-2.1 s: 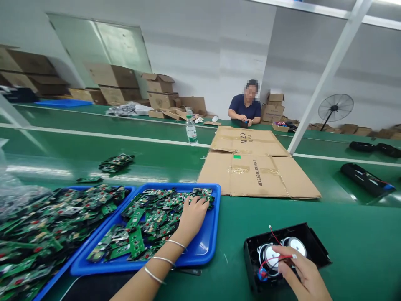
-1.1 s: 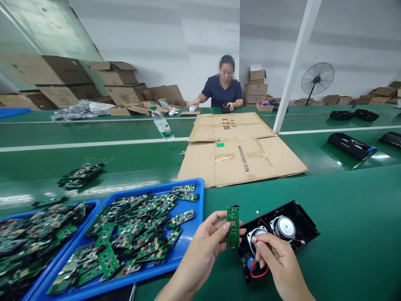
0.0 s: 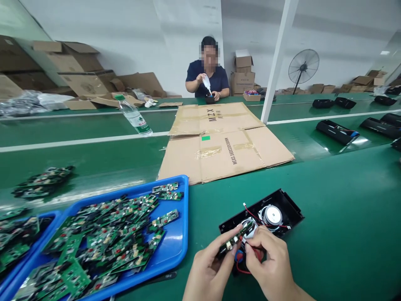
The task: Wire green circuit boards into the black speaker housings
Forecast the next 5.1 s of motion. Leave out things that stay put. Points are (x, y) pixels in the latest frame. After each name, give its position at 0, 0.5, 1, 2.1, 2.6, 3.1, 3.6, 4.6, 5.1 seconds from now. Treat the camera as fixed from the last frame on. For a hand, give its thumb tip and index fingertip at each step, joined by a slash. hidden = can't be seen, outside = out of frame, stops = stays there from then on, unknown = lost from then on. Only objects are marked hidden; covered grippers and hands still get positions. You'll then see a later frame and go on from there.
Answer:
green circuit board: (237, 237) (238, 238) (240, 242) (231, 270) (228, 234) (227, 230) (232, 231) (233, 237) (228, 229)
black speaker housing: (262, 222) (262, 222) (262, 222) (252, 230) (254, 229) (251, 231) stops
left hand: (239, 248)/(242, 229) (238, 249)/(241, 229) (239, 251)/(245, 238) (239, 282)/(244, 247) (231, 239)/(232, 225) (229, 235)/(233, 217) (231, 237)/(235, 218) (231, 242)/(244, 230) (230, 236)/(231, 217)
right hand: (251, 242)/(251, 258) (250, 241)/(243, 252) (249, 244)/(243, 251) (252, 259)/(251, 213) (274, 253)/(272, 249) (258, 222)/(254, 215) (247, 234)/(241, 237) (245, 235)/(241, 236) (252, 222)/(249, 220)

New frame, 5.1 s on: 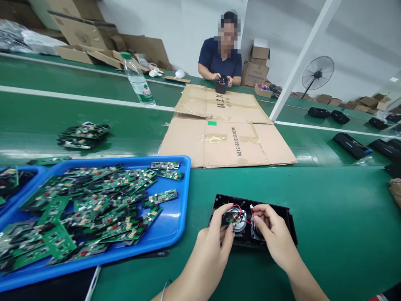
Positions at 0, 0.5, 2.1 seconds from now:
green circuit board: (231, 218) (235, 223) (233, 232)
left hand: (232, 225)/(234, 207) (235, 231)/(237, 205) (237, 233)/(228, 231)
right hand: (254, 215)/(250, 213) (248, 231)/(242, 236) (273, 240)/(278, 199)

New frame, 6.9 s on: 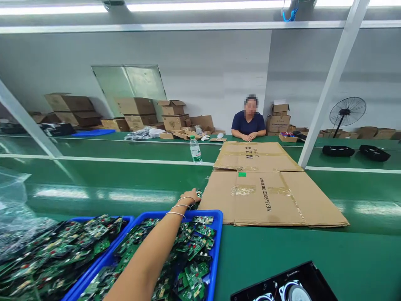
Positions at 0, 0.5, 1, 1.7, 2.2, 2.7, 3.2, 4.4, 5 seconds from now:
green circuit board: (197, 196) (201, 206) (199, 297) outside outside outside (219, 298) outside outside
left hand: (202, 196)/(200, 192) (201, 215)/(206, 200) (204, 283)/(199, 246) outside/(220, 291) outside/(214, 300) (213, 289)/(230, 283) outside/(218, 284) outside outside

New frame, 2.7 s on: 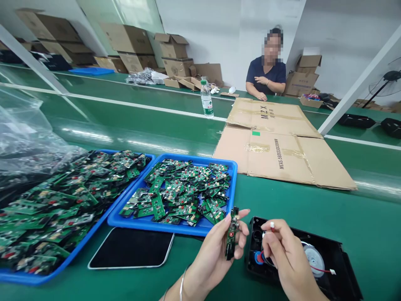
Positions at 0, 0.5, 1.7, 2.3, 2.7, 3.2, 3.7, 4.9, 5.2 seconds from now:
green circuit board: (232, 233) (239, 220) (253, 234) (261, 232) (260, 231) (258, 245) (275, 285) (288, 252) (289, 254)
left hand: (233, 214)/(247, 213) (239, 226)/(238, 212) (248, 247)/(259, 230) (251, 246)/(261, 236) (251, 241)/(260, 234) (259, 260)/(261, 233) (292, 298)/(285, 261) (288, 255)/(292, 259) (288, 258)/(294, 263)
right hand: (268, 232)/(258, 233) (275, 226)/(258, 229) (265, 238)/(256, 236) (263, 239)/(257, 253) (263, 237)/(254, 242) (264, 252)/(258, 255) (332, 269)/(328, 270) (302, 261)/(303, 281) (300, 263)/(300, 278)

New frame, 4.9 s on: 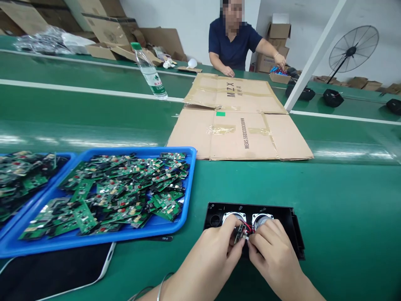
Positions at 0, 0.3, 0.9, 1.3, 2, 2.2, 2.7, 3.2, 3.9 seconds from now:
green circuit board: (239, 233) (241, 235) (238, 238) (227, 237) (231, 221) (229, 221) (237, 233) (239, 236) (234, 230)
left hand: (239, 236)/(242, 240) (239, 239)/(245, 242) (234, 240)/(242, 248) (226, 239)/(232, 238) (233, 225)/(233, 220) (232, 223)/(231, 218) (237, 237)/(241, 235) (236, 243)/(242, 246) (234, 235)/(237, 226)
right hand: (254, 237)/(255, 255) (252, 239)/(252, 253) (249, 240)/(247, 245) (240, 251)/(237, 224) (258, 233)/(253, 237) (263, 228)/(259, 234) (254, 237)/(250, 249) (253, 237)/(250, 244) (290, 224)/(292, 210)

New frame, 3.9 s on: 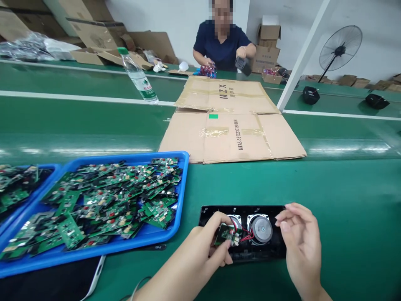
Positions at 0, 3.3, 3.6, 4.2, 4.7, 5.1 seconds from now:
green circuit board: hidden hidden (232, 202) (230, 194) (228, 217) (226, 214)
right hand: (283, 224)/(284, 211) (221, 211)/(227, 198) (238, 197)/(242, 202) (244, 201)/(243, 199) (238, 211)/(232, 213) (235, 209)/(234, 210)

